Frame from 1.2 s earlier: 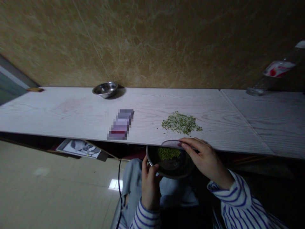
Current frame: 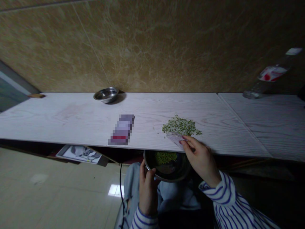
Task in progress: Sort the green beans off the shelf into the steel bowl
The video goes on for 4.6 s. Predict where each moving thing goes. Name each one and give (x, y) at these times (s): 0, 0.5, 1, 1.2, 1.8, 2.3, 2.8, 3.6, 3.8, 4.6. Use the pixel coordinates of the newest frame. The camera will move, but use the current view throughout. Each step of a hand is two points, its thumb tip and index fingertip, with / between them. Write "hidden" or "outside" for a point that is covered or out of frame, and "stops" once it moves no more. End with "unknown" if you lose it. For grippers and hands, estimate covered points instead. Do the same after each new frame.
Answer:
clear plastic scraper: (176, 139) (176, 137) (170, 134) (163, 132) (173, 133) (175, 135) (175, 138) (169, 134) (167, 133) (175, 137)
right hand: (184, 142)/(180, 137) (183, 139)/(179, 135) (179, 135)/(173, 133) (171, 132)/(166, 130) (181, 135)/(176, 132) (184, 137)/(179, 134) (184, 140)/(180, 137) (177, 136)/(173, 133) (174, 135)/(170, 132) (182, 141)/(178, 137)

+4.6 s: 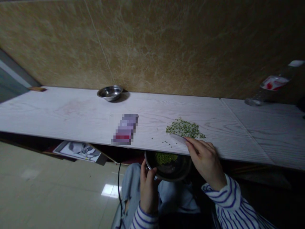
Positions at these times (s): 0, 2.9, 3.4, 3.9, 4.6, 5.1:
large steel bowl: (168, 165) hidden (187, 172) (187, 175) (191, 174) (193, 175)
clear plastic scraper: (179, 139) (198, 123) (193, 125) (188, 139) (185, 129) (192, 123)
right hand: (187, 143)/(182, 139) (208, 126)/(203, 123) (202, 126)/(199, 124) (198, 137)/(193, 137) (193, 127)/(188, 127) (199, 123)/(195, 122)

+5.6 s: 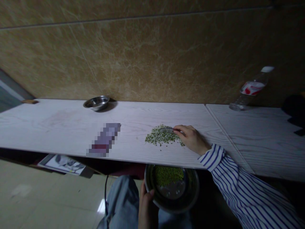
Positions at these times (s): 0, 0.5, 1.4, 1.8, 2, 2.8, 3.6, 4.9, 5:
clear plastic scraper: (167, 130) (166, 136) (178, 137) (179, 142) (182, 142) (186, 146) (183, 148) (181, 153) (182, 152)
right hand: (174, 130)/(171, 131) (174, 135)/(171, 135) (186, 138)/(183, 137) (187, 145)/(182, 143) (190, 145)/(185, 143) (196, 150)/(191, 148) (193, 152)/(189, 149) (192, 156)/(188, 153) (193, 156)/(189, 153)

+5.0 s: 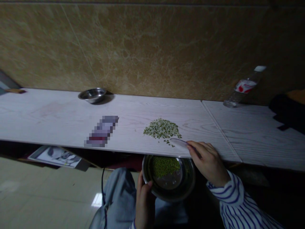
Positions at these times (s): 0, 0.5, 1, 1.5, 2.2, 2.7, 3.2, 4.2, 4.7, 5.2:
clear plastic scraper: (180, 143) (177, 142) (171, 140) (167, 142) (166, 137) stops
right hand: (189, 146)/(186, 144) (186, 146)/(182, 143) (180, 143)/(175, 141) (176, 143)/(172, 141) (175, 139)/(170, 137) stops

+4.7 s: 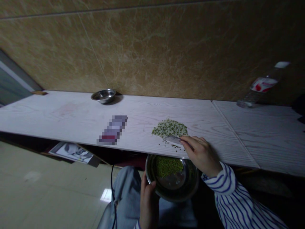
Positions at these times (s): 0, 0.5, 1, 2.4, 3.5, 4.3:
clear plastic scraper: (173, 140) (174, 140) (174, 140) (168, 143) (187, 143) (176, 147)
right hand: (183, 141)/(178, 138) (184, 141)/(180, 138) (183, 141)/(178, 138) (178, 141)/(173, 140) (197, 147)/(194, 144) (186, 151)/(181, 147)

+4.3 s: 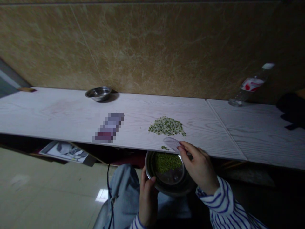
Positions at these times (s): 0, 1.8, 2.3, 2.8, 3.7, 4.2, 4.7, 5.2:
large steel bowl: (171, 172) hidden (166, 173) (167, 172) (173, 171) (170, 170) (164, 170) (165, 170)
clear plastic scraper: (173, 143) (191, 146) (192, 138) (181, 114) (173, 120) (165, 122) (143, 129) (155, 124)
right hand: (182, 147)/(177, 143) (202, 149)/(197, 144) (201, 141)/(199, 137) (187, 116)/(186, 114) (178, 123)/(178, 121) (169, 124)/(169, 123) (147, 131)/(146, 130) (158, 127)/(160, 128)

